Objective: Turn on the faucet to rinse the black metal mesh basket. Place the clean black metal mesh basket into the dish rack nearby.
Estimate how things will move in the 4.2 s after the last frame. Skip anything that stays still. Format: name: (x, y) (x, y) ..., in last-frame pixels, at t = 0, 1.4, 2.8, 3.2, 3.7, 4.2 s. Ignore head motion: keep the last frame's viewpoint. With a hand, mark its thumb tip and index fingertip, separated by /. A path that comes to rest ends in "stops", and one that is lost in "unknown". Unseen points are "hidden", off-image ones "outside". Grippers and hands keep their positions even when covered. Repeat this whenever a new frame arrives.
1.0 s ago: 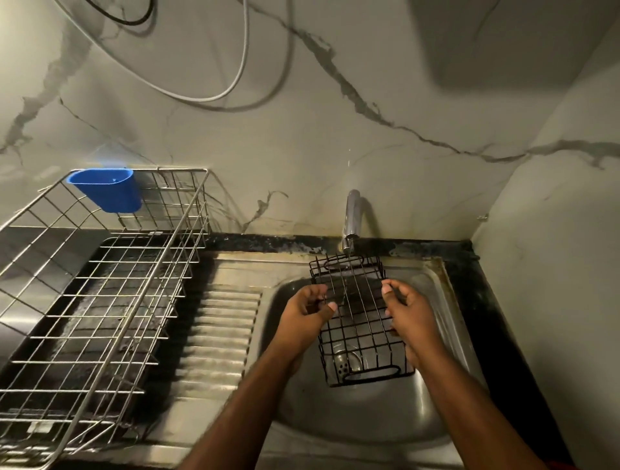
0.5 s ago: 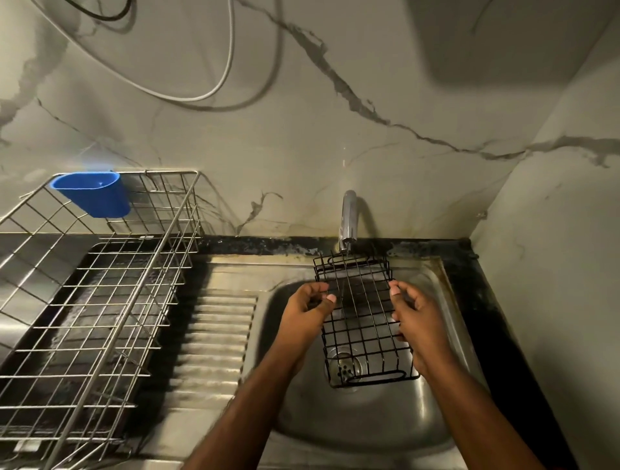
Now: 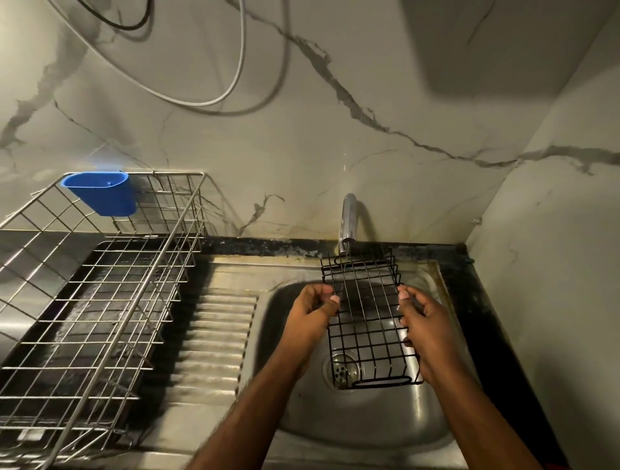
black metal mesh basket: (371, 321) (209, 263) (104, 301) (128, 311) (131, 299) (109, 303)
left hand: (336, 299)/(334, 290) (158, 287)/(80, 248) outside/(5, 353) (36, 326)/(41, 329) (56, 304)/(50, 304) (184, 267)/(176, 241)
right hand: (403, 291)/(401, 283) (200, 308)/(225, 237) (109, 274)/(27, 273) (118, 270)/(56, 295) (88, 266)/(42, 257) (190, 263)/(170, 227)

